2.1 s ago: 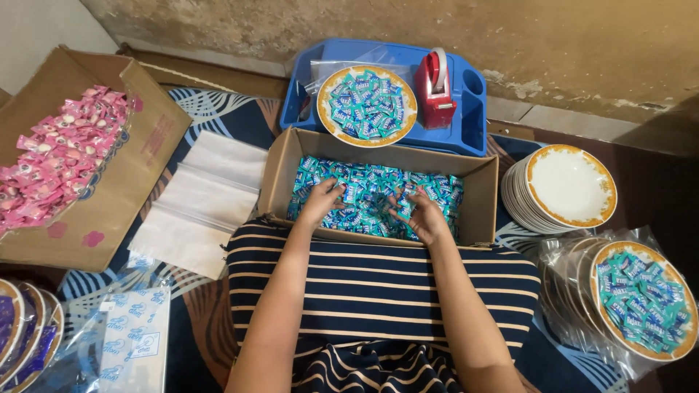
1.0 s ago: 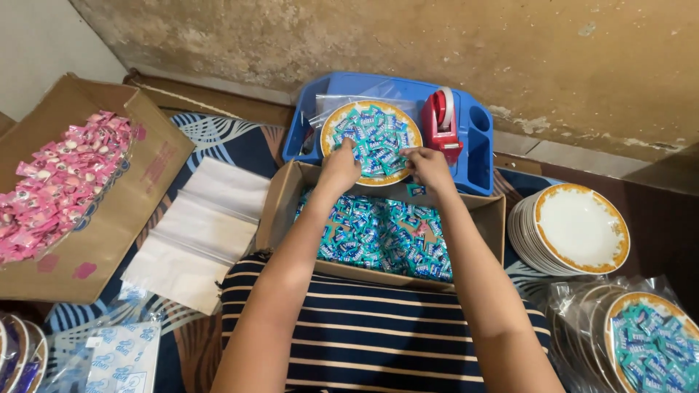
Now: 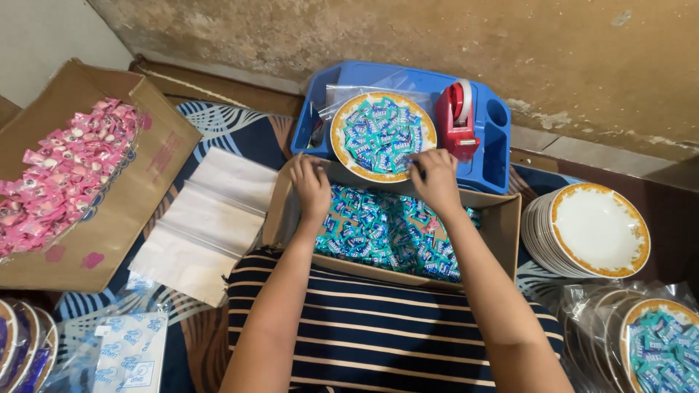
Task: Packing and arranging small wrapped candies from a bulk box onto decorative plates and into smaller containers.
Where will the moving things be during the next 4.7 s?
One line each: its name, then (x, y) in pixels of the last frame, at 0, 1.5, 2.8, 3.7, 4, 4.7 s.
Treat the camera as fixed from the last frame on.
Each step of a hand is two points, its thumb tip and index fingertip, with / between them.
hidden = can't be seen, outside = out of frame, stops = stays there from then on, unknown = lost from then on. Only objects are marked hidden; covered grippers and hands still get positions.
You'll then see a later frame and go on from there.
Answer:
teal wrapped candies: hidden hidden (413, 231) (410, 228) (418, 203) (406, 149)
left hand: (318, 166)/(320, 161) (349, 261)/(358, 246) (357, 221)/(358, 221) stops
right hand: (412, 167)/(408, 158) (384, 265)/(379, 249) (399, 234)/(414, 245) (405, 233)/(409, 218) (410, 211)/(414, 201) (401, 151)/(403, 140)

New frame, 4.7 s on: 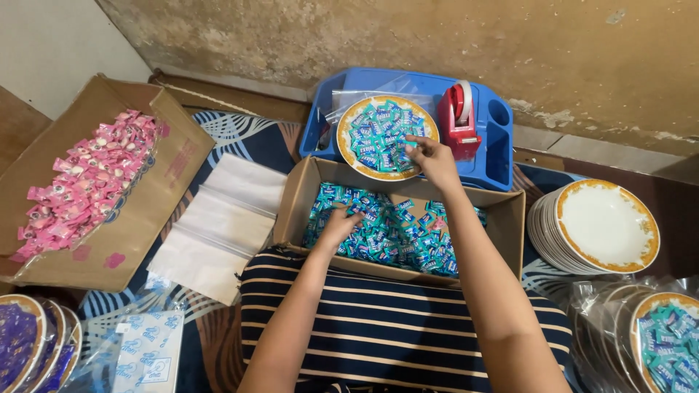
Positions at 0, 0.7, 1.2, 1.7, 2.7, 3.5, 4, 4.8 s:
teal wrapped candies: (353, 212) (349, 187) (347, 156) (354, 147) hidden hidden hidden hidden
teal wrapped candies: hidden hidden hidden hidden hidden hidden (359, 236) (351, 221)
left hand: (362, 215)/(362, 217) (354, 187)/(354, 192) (365, 160)/(361, 162) (351, 142)/(365, 159) (353, 264)/(347, 252) (363, 242)/(364, 215) (364, 247)/(367, 224) (352, 223)/(354, 204)
right hand: (406, 149)/(408, 139) (406, 168)/(401, 156) (392, 144)/(398, 123) (395, 156)/(399, 139) (390, 268)/(403, 254) (417, 240)/(426, 234) (425, 231)/(414, 228) (416, 241)/(415, 224)

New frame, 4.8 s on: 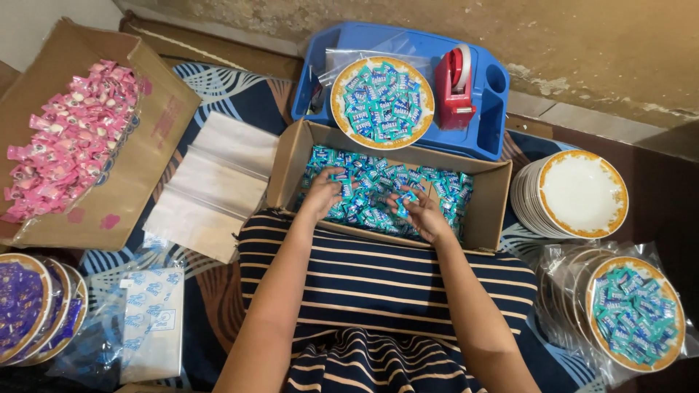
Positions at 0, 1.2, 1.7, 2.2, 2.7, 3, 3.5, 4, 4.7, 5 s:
teal wrapped candies: (406, 201) (420, 125) (420, 137) (395, 137) hidden hidden hidden hidden hidden hidden
teal wrapped candies: (342, 181) (333, 176) (337, 171) (364, 149) (366, 101) (366, 97) hidden hidden hidden hidden
left hand: (342, 183)/(344, 164) (339, 182)/(339, 168) (340, 179)/(342, 164) (359, 160)/(367, 136) (372, 123)/(382, 110) (376, 111)/(380, 95) (378, 95)/(379, 94) (383, 97)/(379, 97) (335, 170)/(333, 160) (348, 218)/(355, 198)
right hand: (405, 201)/(404, 185) (422, 128)/(436, 109) (419, 146)/(416, 132) (397, 144)/(394, 136) (418, 156)/(416, 149) (409, 140)/(408, 127) (420, 161)/(416, 151) (408, 191)/(402, 182) (397, 192)/(405, 176) (372, 203)/(375, 187)

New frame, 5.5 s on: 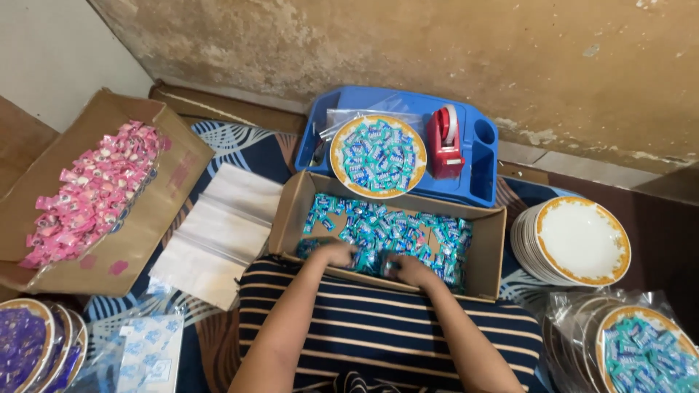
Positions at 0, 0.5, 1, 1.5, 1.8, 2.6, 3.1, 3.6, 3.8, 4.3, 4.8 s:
teal wrapped candies: hidden (409, 247) (412, 246) (407, 234) (414, 207) (404, 180) hidden hidden hidden hidden hidden
teal wrapped candies: hidden (353, 229) (355, 236) (344, 228) (343, 224) (370, 193) (371, 168) hidden hidden hidden hidden
left hand: (353, 269)/(357, 263) (353, 236)/(355, 219) (359, 243)/(365, 226) (352, 232)/(347, 218) (350, 228)/(345, 217) (371, 196)/(368, 182) (376, 179)/(377, 168) (345, 184)/(343, 177) (343, 212)/(341, 206) (347, 266)/(349, 262) (354, 253)/(359, 239)
right hand: (389, 274)/(385, 265) (417, 238)/(417, 239) (416, 242)/(417, 233) (415, 238)/(418, 226) (419, 202)/(422, 193) (402, 186)/(400, 176) (404, 186)/(401, 171) (413, 223)/(413, 218) (398, 243)/(404, 222) (380, 280)/(374, 264) (396, 261)/(393, 241)

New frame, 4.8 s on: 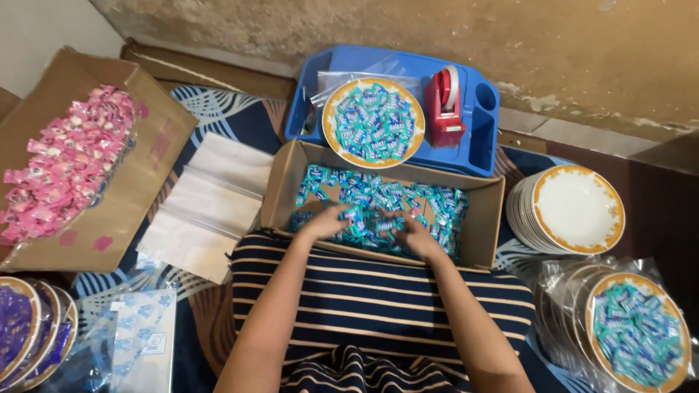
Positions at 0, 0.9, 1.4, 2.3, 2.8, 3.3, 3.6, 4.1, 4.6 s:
teal wrapped candies: (388, 225) (399, 218) (402, 186) (414, 137) (399, 141) (407, 135) (409, 141) hidden hidden
teal wrapped candies: (349, 215) (347, 206) (334, 200) (337, 150) (364, 140) (364, 136) (360, 140) hidden hidden
left hand: (347, 223)/(352, 210) (347, 204)/(343, 200) (343, 201)/(342, 198) (341, 150)/(338, 144) (371, 144)/(371, 135) (369, 146)/(373, 130) (363, 146)/(368, 141) (370, 154)/(364, 126) (367, 144)/(358, 120)
right hand: (390, 231)/(387, 211) (401, 220)/(400, 217) (407, 179)/(408, 178) (403, 145)/(406, 127) (406, 142)/(400, 129) (411, 137)/(409, 125) (406, 148)/(405, 131) (376, 144)/(378, 126) (374, 140)/(374, 120)

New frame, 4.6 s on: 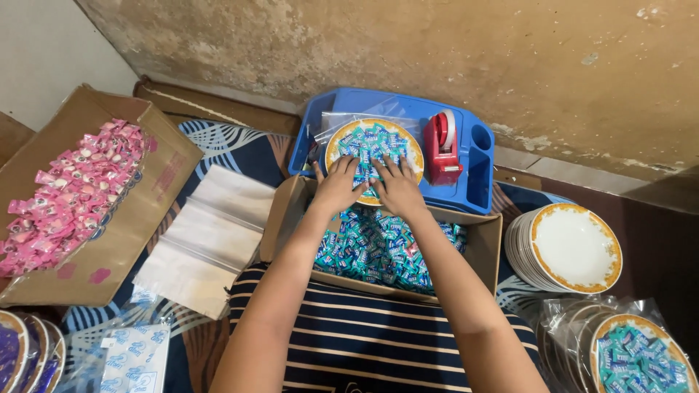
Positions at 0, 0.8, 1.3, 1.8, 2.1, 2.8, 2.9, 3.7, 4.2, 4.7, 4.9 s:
teal wrapped candies: hidden hidden hidden hidden hidden hidden hidden (342, 235) (342, 240) (332, 230) (337, 201)
teal wrapped candies: hidden hidden hidden hidden hidden hidden hidden (394, 262) (399, 269) (413, 255) (411, 250)
left hand: (366, 183)/(358, 160) (347, 158)/(345, 140) (362, 179)/(347, 151) (355, 169)/(345, 148) (350, 170)/(341, 150) (351, 286)/(354, 273) (354, 285)/(358, 272) (344, 233)/(344, 232) (347, 239)/(345, 233) (338, 229)/(337, 221) (330, 202)/(328, 194)
right hand: (373, 180)/(373, 160) (362, 179)/(360, 167) (363, 169)/(357, 152) (365, 189)/(366, 170) (374, 189)/(369, 167) (378, 284)/(377, 271) (382, 285)/(380, 273) (404, 251)/(398, 250) (399, 251)/(400, 249) (401, 248)/(402, 253) (401, 244)/(400, 247)

